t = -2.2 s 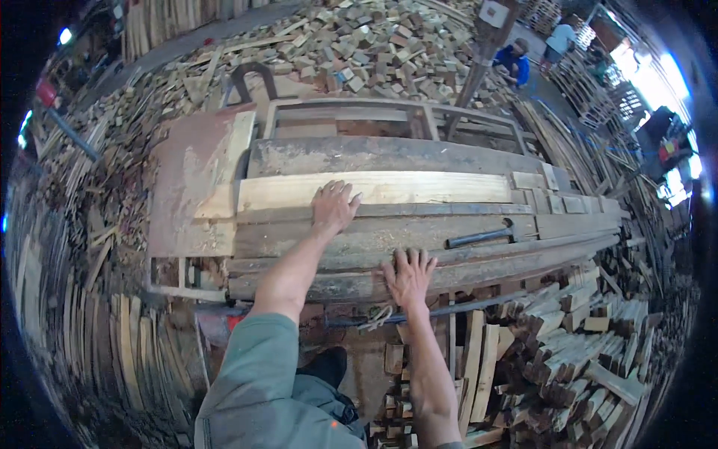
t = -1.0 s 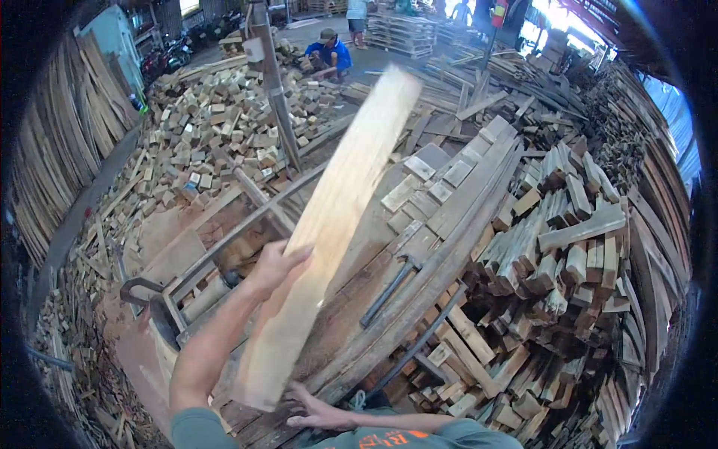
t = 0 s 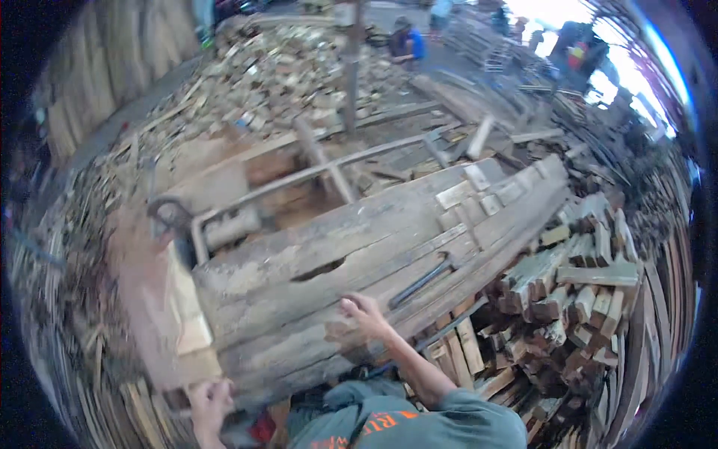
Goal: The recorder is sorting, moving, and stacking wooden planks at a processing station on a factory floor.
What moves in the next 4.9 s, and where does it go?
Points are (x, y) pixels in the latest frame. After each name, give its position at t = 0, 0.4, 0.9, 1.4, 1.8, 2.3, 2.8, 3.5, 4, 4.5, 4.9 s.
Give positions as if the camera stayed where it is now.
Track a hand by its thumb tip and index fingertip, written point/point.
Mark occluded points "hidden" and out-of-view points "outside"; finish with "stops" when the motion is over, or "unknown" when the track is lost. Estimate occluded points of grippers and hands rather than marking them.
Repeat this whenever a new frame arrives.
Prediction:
left hand: (226, 386)/(228, 384) (194, 359)/(184, 348) (193, 334)/(187, 330) (264, 253)/(269, 245) (415, 287)/(416, 287) (484, 404)/(482, 401) outside outside outside outside outside
right hand: (343, 302)/(339, 297) (347, 363)/(347, 355) (339, 385)/(341, 374) (327, 381)/(335, 368) (433, 443)/(444, 440) outside outside outside outside outside outside

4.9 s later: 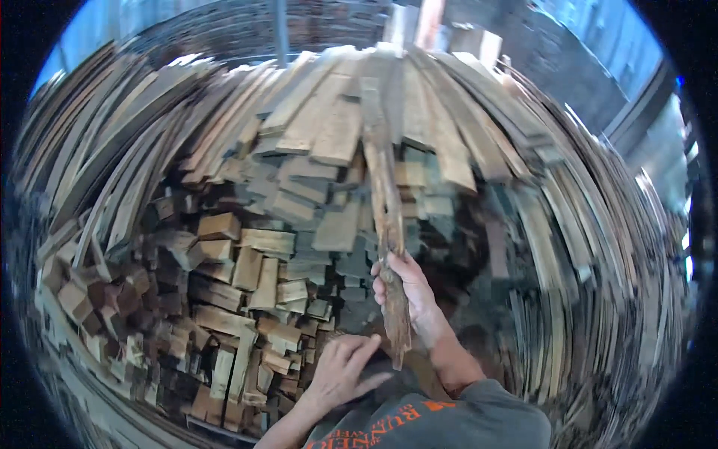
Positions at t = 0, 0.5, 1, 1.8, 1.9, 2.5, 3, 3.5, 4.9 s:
rough bark-covered wood strip: (385, 213) (543, 272) (600, 447) hidden hidden hidden hidden hidden hidden
wide grey plank: (252, 111) (252, 111) (252, 111) (252, 111) (252, 111) (252, 111) (252, 111) (252, 111) (209, 168)
left hand: (385, 375)/(378, 339) (421, 360)/(439, 341) (489, 360)/(509, 350) (352, 357)/(345, 341) (319, 358)/(309, 346) (314, 368)/(306, 362) (283, 319)/(277, 315) (226, 171)/(219, 171) (159, 274)/(188, 263)
right hand: (393, 253)/(384, 257) (487, 343)/(491, 337) (572, 436)/(570, 436) (431, 338)/(428, 331) (405, 338)/(401, 332) (352, 311)/(353, 317) (346, 181)/(347, 155) (339, 171)/(339, 157) (332, 168)/(332, 155)

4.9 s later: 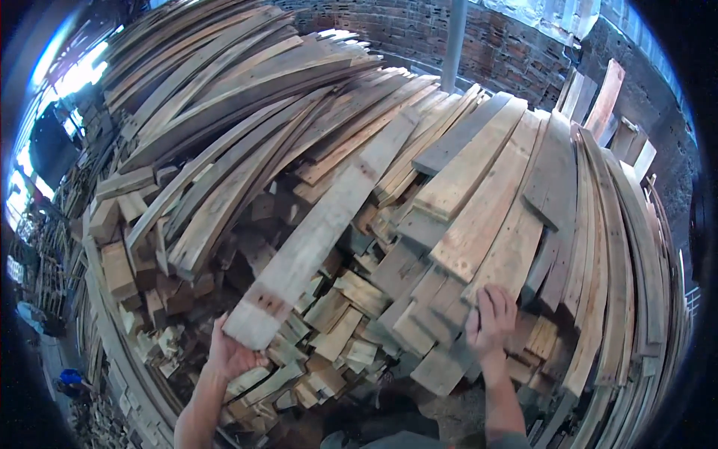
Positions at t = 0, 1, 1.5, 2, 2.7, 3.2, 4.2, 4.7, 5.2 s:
wide grey plank: (328, 222) (316, 325) (538, 212) (549, 182) stops
long dark tapered plank: (230, 157) (230, 157) (230, 157) (230, 157) (230, 157) (230, 157) (245, 147) (313, 184) (343, 193)
left hand: (221, 313)/(261, 316) outside (497, 394)/(475, 345) (370, 350)/(341, 330) (336, 435)/(335, 439) (294, 401)/(284, 399) (203, 206)/(191, 194) (259, 212)/(247, 205) (316, 291)/(286, 269)
right hand: (475, 311)/(483, 293) (293, 373)/(303, 353) (606, 258)/(613, 234) (506, 360)/(510, 353) (456, 301)/(467, 287) (448, 301)/(462, 288) (457, 301)/(468, 287) (455, 296)/(466, 284) (451, 296)/(463, 285)

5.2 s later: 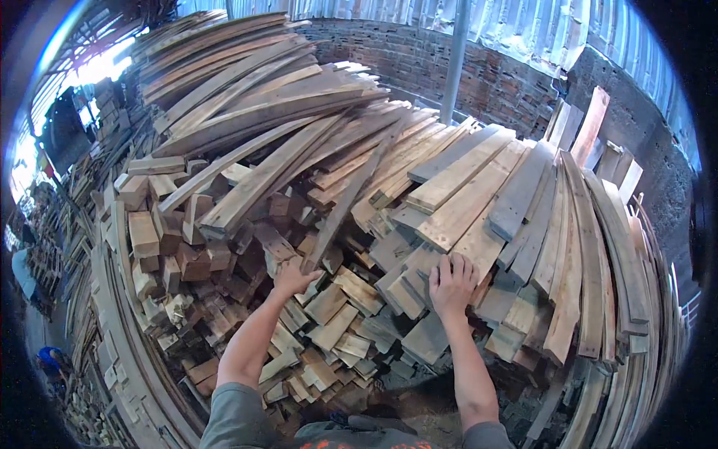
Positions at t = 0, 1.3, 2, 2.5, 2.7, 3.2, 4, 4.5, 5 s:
long dark tapered plank: (350, 196) (298, 322) (321, 356) (326, 322) (305, 323) outside hidden hidden outside
left hand: (321, 274)/(296, 256) (273, 435)/(240, 417) outside outside outside outside outside outside outside
right hand: (436, 271)/(445, 261) (352, 309)/(355, 298) (340, 307)/(321, 311) (326, 321)/(300, 326) (305, 344)/(286, 340) (264, 439)/(238, 425) outside outside outside

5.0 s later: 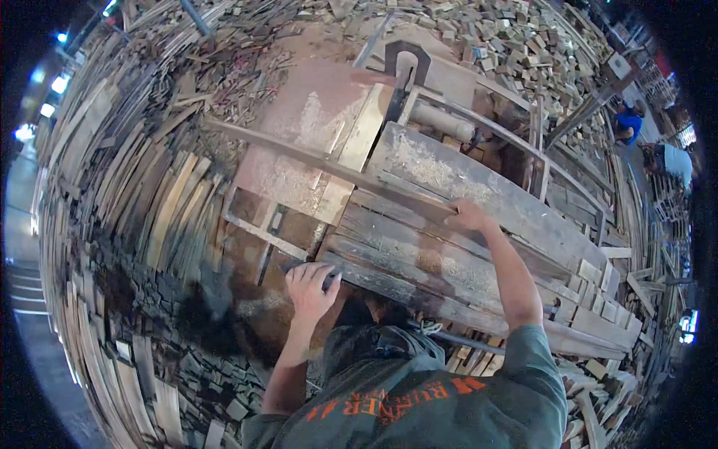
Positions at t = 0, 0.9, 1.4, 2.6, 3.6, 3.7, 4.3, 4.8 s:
long dark tapered plank: (393, 193) (438, 212) (440, 201) (430, 198) (429, 193) (430, 193) (435, 199) (435, 198)
left hand: (338, 277)/(332, 269) (322, 265)/(315, 259) (335, 255)/(328, 252) (320, 264)/(297, 256) (323, 260)/(298, 250) (322, 259)/(296, 249) (322, 258)/(295, 246) (321, 256)/(290, 244)
right hand: (447, 223)/(446, 212) (437, 200)/(446, 197) (473, 209)/(481, 208) (468, 221)/(483, 206) (474, 215)/(487, 206) stops

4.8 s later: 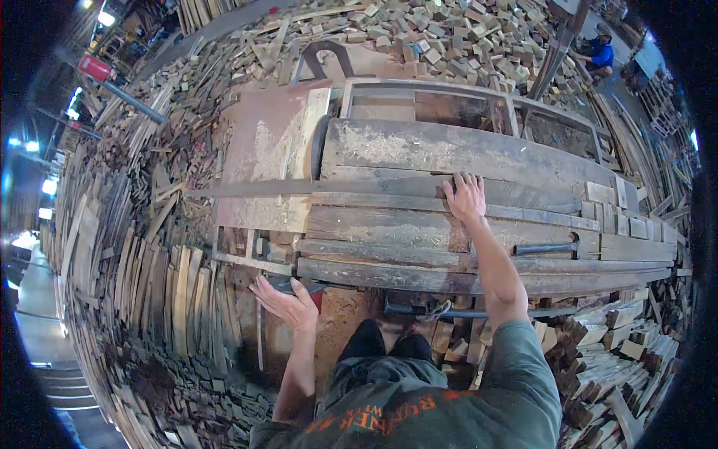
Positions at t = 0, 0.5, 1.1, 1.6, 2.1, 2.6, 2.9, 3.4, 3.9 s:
long dark tapered plank: (402, 187) (403, 186) (402, 188) (402, 186) (425, 191) (451, 163) (467, 20) (538, 45) (549, 158)
wooden sliding saw table: (447, 211) (453, 210) (448, 207) (447, 209) (468, 217) (498, 208) stops
left hand: (294, 281)/(260, 277) (296, 280)/(261, 276) (296, 283)/(262, 278) (295, 280)/(260, 275) (286, 284)/(258, 277) (287, 285)/(261, 279) (323, 249)/(276, 243) (524, 143)/(503, 121) (551, 181)/(546, 178)
right hand: (446, 184)/(457, 177) (449, 182)/(457, 179) (448, 187)/(458, 179) (448, 183)/(457, 178) (440, 188)/(451, 177) (448, 164)/(458, 155) (494, 45)/(511, 53) (558, 5)/(558, 19) (490, 286)/(491, 277)

